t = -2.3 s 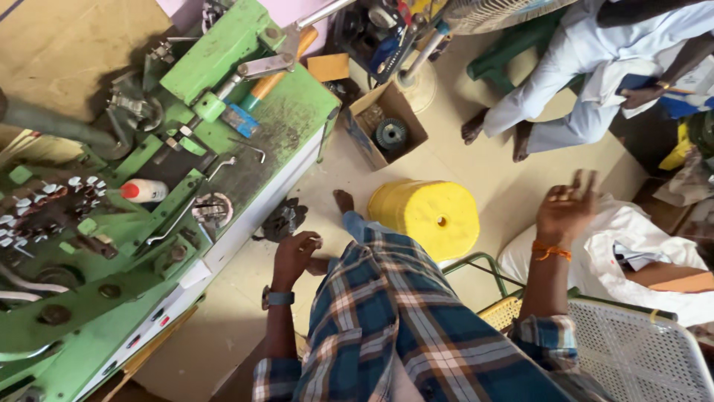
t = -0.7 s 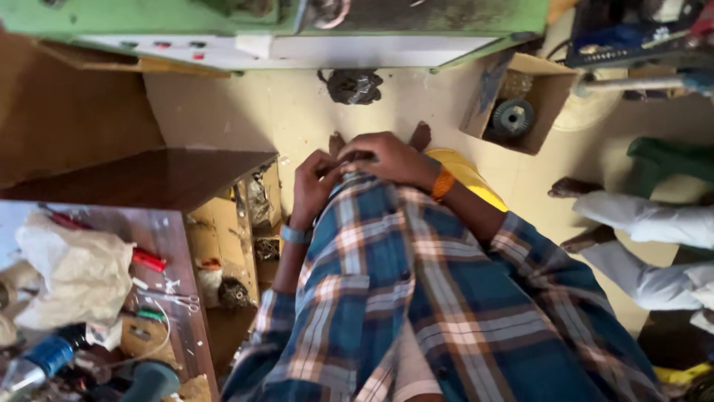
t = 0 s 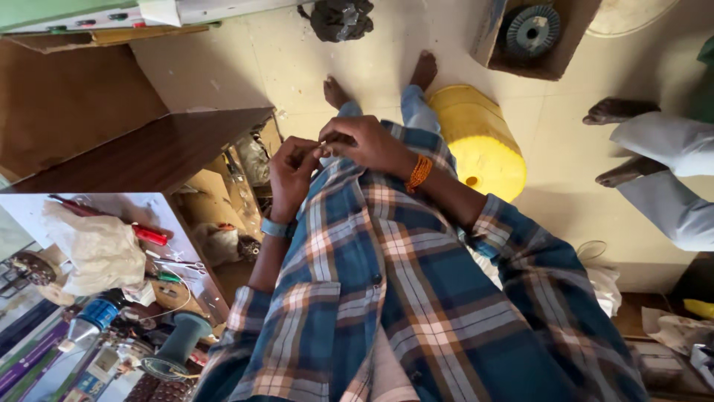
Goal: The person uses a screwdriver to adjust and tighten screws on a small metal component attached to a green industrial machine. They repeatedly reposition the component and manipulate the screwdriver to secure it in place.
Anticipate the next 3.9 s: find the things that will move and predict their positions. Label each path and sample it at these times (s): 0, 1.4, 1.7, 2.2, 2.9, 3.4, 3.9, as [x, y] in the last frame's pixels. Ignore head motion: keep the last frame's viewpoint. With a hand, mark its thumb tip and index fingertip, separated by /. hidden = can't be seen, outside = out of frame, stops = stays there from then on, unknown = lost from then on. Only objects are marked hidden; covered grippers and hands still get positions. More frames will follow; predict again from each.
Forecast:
black smartphone: hidden hidden hidden outside [495, 284] [390, 259] [390, 253]
tiny white insert piece: [324, 145] [329, 193] [320, 184] hidden hidden hidden hidden
left hand: [318, 150]/[317, 147] [328, 200]/[330, 190] [321, 190]/[326, 178] [334, 209]/[335, 203] [324, 200]/[337, 191] [341, 241]/[354, 230] [330, 253]/[338, 242]
right hand: [326, 149]/[325, 139] outside outside outside [537, 286]/[562, 270] [432, 257]/[403, 222] [424, 255]/[386, 231]

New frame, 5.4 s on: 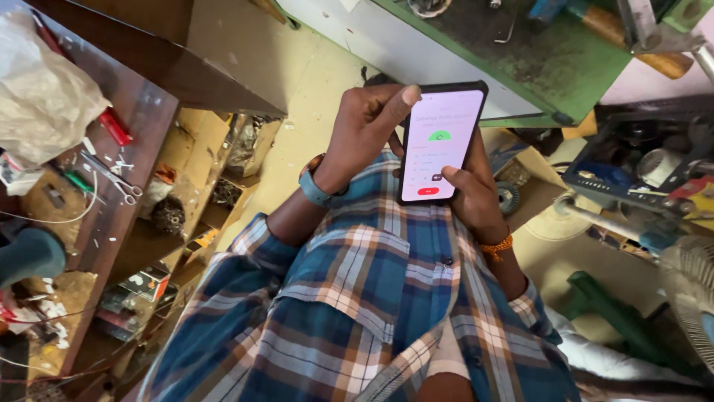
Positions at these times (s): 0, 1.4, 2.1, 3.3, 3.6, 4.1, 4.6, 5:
tiny white insert piece: hidden outside outside [381, 57] [366, 75] [369, 74] [438, 47] outside
left hand: [409, 93]/[422, 111] outside outside [367, 57]/[371, 54] [353, 79]/[355, 70] [360, 79]/[366, 83] [430, 47]/[428, 40] outside
right hand: [450, 172]/[457, 114] outside outside [386, 52]/[395, 47] [374, 66]/[378, 63] [377, 69]/[376, 65] [444, 45]/[447, 44] outside/[448, 4]

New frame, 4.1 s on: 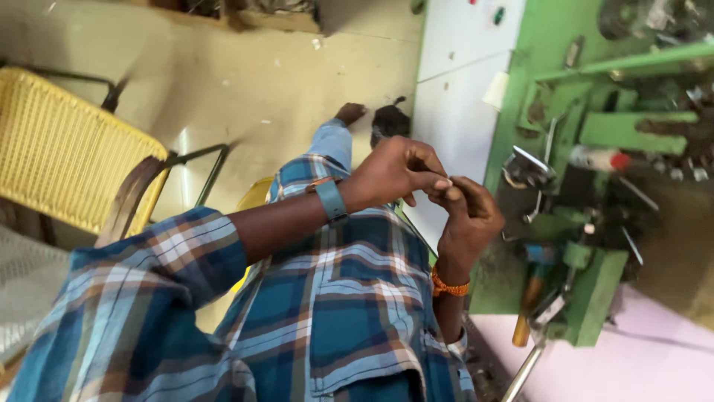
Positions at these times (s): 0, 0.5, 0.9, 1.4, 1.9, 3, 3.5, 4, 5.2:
round metal motor component with shaft: [524, 171] [524, 171] [524, 171] [524, 171] [524, 171] [524, 171] [523, 168] [517, 171] [511, 179]
tiny white insert piece: [448, 182] [491, 230] [527, 218] hidden hidden hidden hidden hidden hidden
left hand: [446, 183]/[442, 184] [492, 228]/[494, 220] [534, 213]/[528, 207] [469, 186]/[468, 180] [493, 175]/[492, 168] [494, 182]/[503, 178] [497, 166]/[545, 180] [514, 158]/[538, 182] [507, 175]/[538, 186]
right hand: [455, 186]/[455, 179] [493, 232]/[492, 230] [529, 219]/[520, 217] [529, 213]/[529, 203] [508, 194]/[499, 192] [472, 204]/[471, 202] [482, 183]/[488, 189] [482, 177]/[487, 186] [493, 182]/[493, 189]

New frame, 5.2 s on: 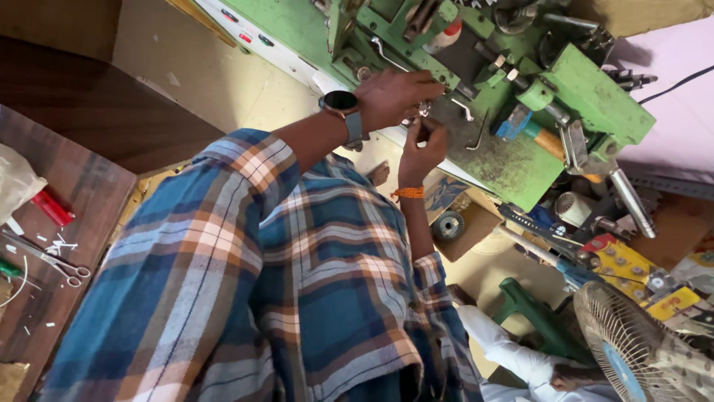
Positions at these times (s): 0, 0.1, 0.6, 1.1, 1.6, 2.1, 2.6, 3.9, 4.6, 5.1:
thin metal hex key driver: [480, 133] [480, 133] [480, 133] [480, 133] [480, 133] [480, 133] [480, 133] [414, 137] stops
left hand: [412, 112]/[440, 89] [413, 112]/[440, 87] [412, 114]/[436, 89] [410, 112]/[435, 79] [429, 120]/[442, 86] [430, 99]/[433, 88] [432, 107]/[425, 84] [419, 101]/[435, 87] [413, 102]/[423, 88] [408, 104]/[422, 85]
right hand: [416, 117]/[423, 121] [416, 119]/[423, 121] [416, 124]/[421, 123] [419, 119]/[425, 118] [476, 138]/[488, 143] [436, 135]/[445, 132] [419, 126]/[425, 124] [414, 149]/[414, 145] stops

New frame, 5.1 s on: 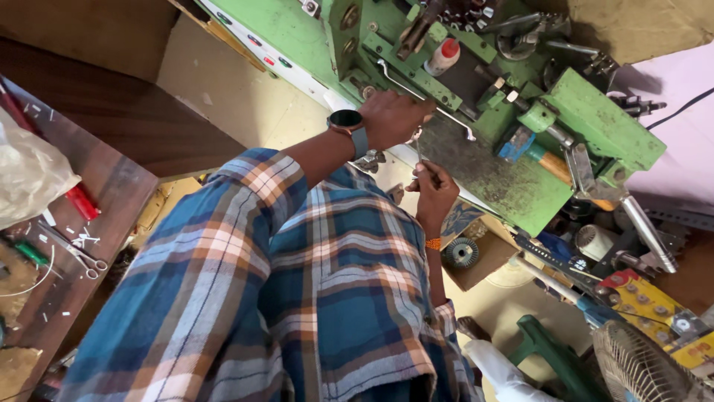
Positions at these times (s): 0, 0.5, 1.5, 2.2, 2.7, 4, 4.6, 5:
thin metal hex key driver: [419, 154] [417, 154] [415, 157] [416, 151] hidden [443, 141] hidden hidden
left hand: [415, 123]/[429, 106] [419, 123]/[433, 105] [424, 128]/[431, 110] [424, 128]/[431, 109] [420, 136]/[424, 110] [423, 145]/[432, 117] stops
right hand: [420, 166]/[419, 162] [414, 162]/[415, 158] [413, 166]/[414, 163] [412, 161]/[414, 160] [466, 141]/[477, 133] [442, 144]/[448, 137] [469, 138]/[471, 129] [472, 142]/[477, 126]

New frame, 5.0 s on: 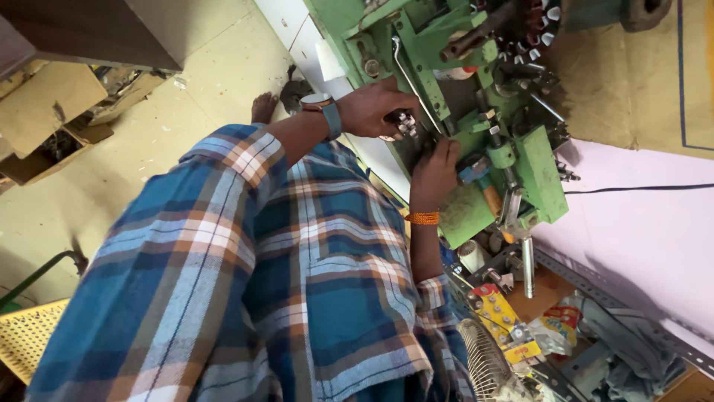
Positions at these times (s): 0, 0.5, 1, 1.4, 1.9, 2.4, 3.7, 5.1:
thin metal hex key driver: hidden hidden hidden hidden [422, 154] [419, 139] [406, 150] [424, 168]
right hand: [431, 150]/[441, 138] [429, 154]/[442, 138] [422, 159]/[441, 138] [421, 154]/[438, 147] [431, 164]/[434, 162] [428, 150]/[425, 146] [410, 167]/[412, 160] [421, 183]/[418, 181]

